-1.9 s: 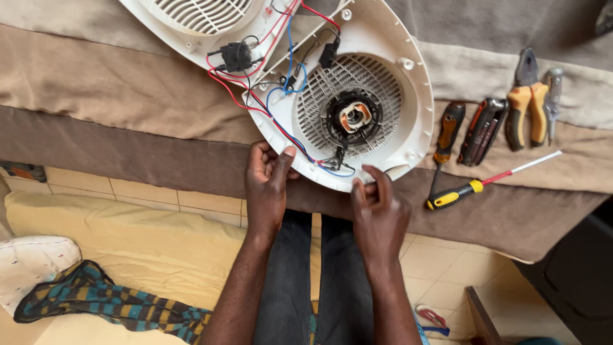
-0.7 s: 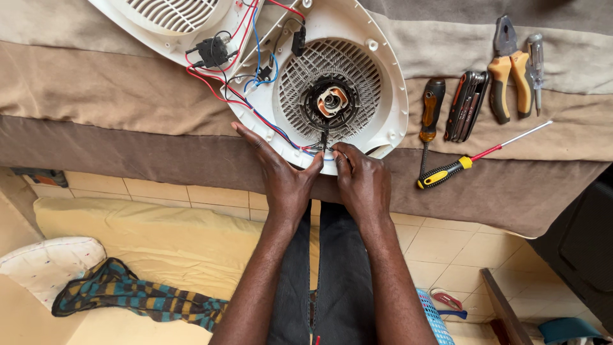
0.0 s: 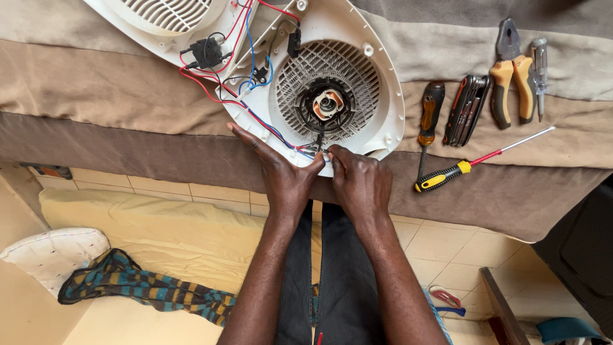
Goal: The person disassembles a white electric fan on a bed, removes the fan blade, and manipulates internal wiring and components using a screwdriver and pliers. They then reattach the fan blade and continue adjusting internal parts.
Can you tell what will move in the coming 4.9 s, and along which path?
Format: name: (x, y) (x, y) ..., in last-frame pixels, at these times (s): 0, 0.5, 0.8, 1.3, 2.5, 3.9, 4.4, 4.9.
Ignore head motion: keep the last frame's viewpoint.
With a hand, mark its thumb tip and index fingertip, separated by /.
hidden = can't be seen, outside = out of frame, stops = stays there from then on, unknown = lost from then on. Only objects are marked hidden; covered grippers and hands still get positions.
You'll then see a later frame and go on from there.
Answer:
left hand: (328, 154)/(231, 129) (327, 152)/(233, 130) (324, 153)/(232, 130) (326, 156)/(235, 127) (327, 152)/(233, 126) (304, 155)/(230, 117) (308, 159)/(308, 145) (321, 154)/(310, 151)

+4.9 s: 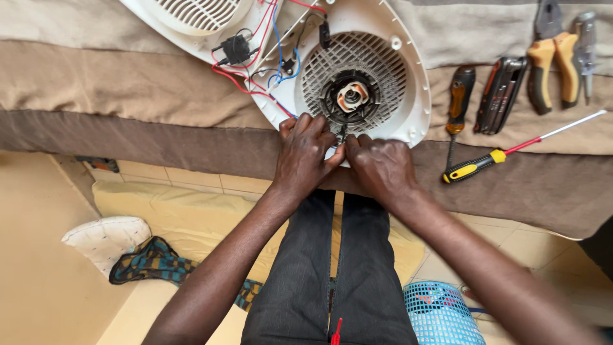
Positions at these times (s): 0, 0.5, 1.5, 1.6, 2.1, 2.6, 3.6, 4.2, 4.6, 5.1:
white fan housing half with black coil: (343, 79) (345, 74) (343, 80) (343, 80) (346, 76) (344, 79) (348, 72) (360, 69) (354, 70) (353, 70)
left hand: (343, 149)/(331, 146) (341, 154)/(330, 145) (344, 144)/(329, 143) (343, 143)/(329, 143) (341, 148)/(335, 141) (339, 147)/(331, 148) (344, 134)/(330, 112) (359, 128)/(343, 130) (359, 130)/(336, 135) (353, 133)/(334, 137)
right hand: (353, 147)/(357, 146) (361, 142)/(372, 150) (359, 145)/(368, 148) (361, 147)/(369, 149) (358, 146)/(368, 141) (354, 146)/(357, 141) (361, 144)/(360, 138) (361, 136)/(357, 130) (367, 136)/(369, 127) (359, 138)/(364, 128)

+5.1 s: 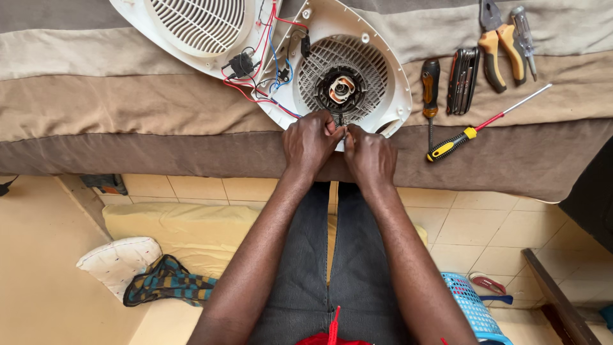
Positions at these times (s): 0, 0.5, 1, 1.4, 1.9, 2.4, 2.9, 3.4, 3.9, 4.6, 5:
white fan housing half with black coil: (336, 75) (334, 77) (336, 75) (332, 75) (333, 75) (333, 79) (341, 77) (331, 67) (311, 65) stops
white fan grille cover: (197, 25) (197, 25) (197, 25) (197, 25) (197, 25) (197, 25) (197, 25) (197, 25) outside outside outside
left hand: (343, 129)/(326, 133) (341, 126)/(326, 132) (339, 125)/(327, 135) (341, 126)/(327, 135) (331, 144)/(328, 127) (340, 148)/(338, 129) (348, 151)/(346, 129) (221, 88)/(216, 81) (215, 71)/(217, 65) (200, 49)/(185, 35) (202, 48)/(184, 31)
right hand: (349, 133)/(352, 124) (352, 135)/(352, 130) (352, 134)/(354, 131) (353, 132)/(354, 125) (354, 135)/(352, 128) (354, 136)/(350, 131) (354, 136)/(351, 130) (309, 124)/(316, 121) (211, 71)/(226, 73) (219, 64)/(226, 79) (215, 61)/(221, 77)

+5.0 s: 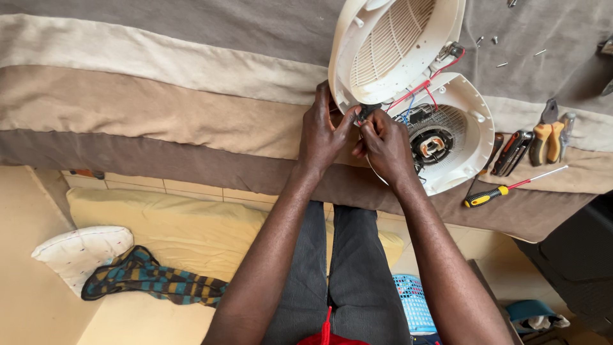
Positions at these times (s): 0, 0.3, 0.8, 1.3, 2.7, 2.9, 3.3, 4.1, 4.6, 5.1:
white fan grille cover: (395, 42) (396, 40) (384, 41) (378, 40) (363, 47) (360, 66) stops
small black switch with red wire: (420, 114) (420, 114) (420, 114) (420, 114) (420, 114) (418, 114) (423, 133) (421, 119) (415, 112) (412, 106)
left hand: (358, 106)/(338, 82) (360, 108)/(337, 81) (356, 108)/(336, 76) (358, 105)/(336, 72) (334, 104)/(322, 97) (327, 115)/(314, 114) (421, 153)/(418, 143) (402, 140)/(412, 124) (398, 155)/(413, 130) (409, 129)/(407, 113)
right hand: (363, 119)/(362, 133) (361, 118)/(370, 128) (357, 119)/(367, 129) (352, 116)/(361, 124) (442, 119)/(446, 110) (439, 114)/(439, 112) (447, 122)/(441, 122) (445, 119)/(443, 114) (437, 113)/(435, 107) (439, 106)/(435, 103)

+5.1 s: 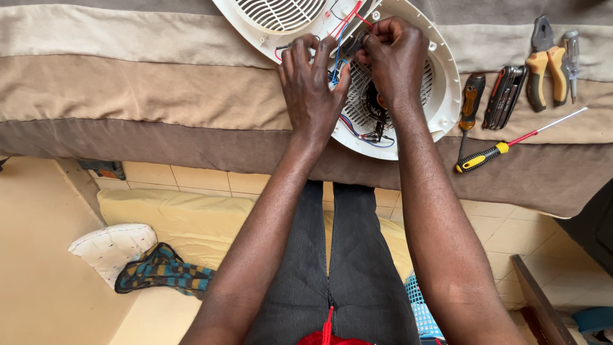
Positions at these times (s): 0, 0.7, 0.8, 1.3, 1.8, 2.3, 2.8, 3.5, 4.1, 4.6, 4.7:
white fan housing half with black coil: (381, 77) (381, 75) (382, 75) (379, 75) (377, 74) (377, 72) (381, 76) (378, 87) stops
small metal screw: hidden hidden hidden hidden hidden hidden hidden hidden hidden outside (432, 22)
left hand: (343, 67)/(329, 45) (335, 74)/(347, 46) (348, 74)/(339, 56) (346, 62)/(343, 51) (347, 63)/(345, 47) (346, 60)/(343, 48) (348, 60)/(345, 54) stops
right hand: (374, 35)/(369, 32) (372, 31)/(370, 31) (373, 31)/(370, 32) (371, 32)/(367, 32) (362, 32)/(367, 30) (363, 35)/(367, 37) (431, 47)/(451, 38) (462, 63)/(452, 69) outside outside (449, 11)/(450, 16)

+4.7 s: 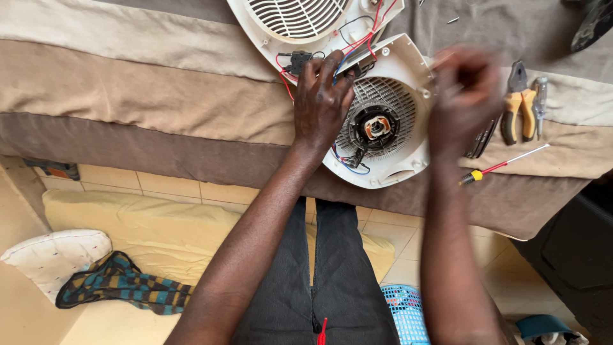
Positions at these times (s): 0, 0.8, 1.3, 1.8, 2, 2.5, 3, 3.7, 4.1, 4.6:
white fan housing half with black coil: (372, 112) (372, 110) (373, 108) (372, 108) (373, 105) (371, 107) (376, 110) (387, 108) (386, 105) (378, 106)
white fan grille cover: (301, 19) (301, 19) (301, 19) (301, 19) (301, 19) (301, 19) (301, 19) outside outside outside
small black switch with red wire: (353, 72) (357, 74) (356, 72) (356, 73) (355, 75) (356, 79) (357, 86) (368, 68) (369, 63) (357, 72)
small metal screw: (436, 63) (370, 72) (367, 71) (364, 69) (364, 71) (365, 75) (363, 79) hidden hidden hidden
left hand: (350, 89)/(350, 78) (349, 90)/(344, 72) (351, 87)/(343, 78) (358, 84)/(345, 74) (361, 82)/(347, 74) (359, 89)/(348, 79) (364, 94)/(355, 85) (324, 62)/(318, 55) (348, 90)/(339, 83) (343, 87)/(349, 71)
right hand: (452, 55)/(453, 60) (374, 77)/(375, 68) (366, 67)/(367, 64) (369, 75)/(370, 72) (368, 78)/(368, 74) (366, 80)/(368, 70) (373, 80)/(374, 74) (376, 63)/(385, 60) (367, 64)/(382, 58) (368, 65)/(379, 59)

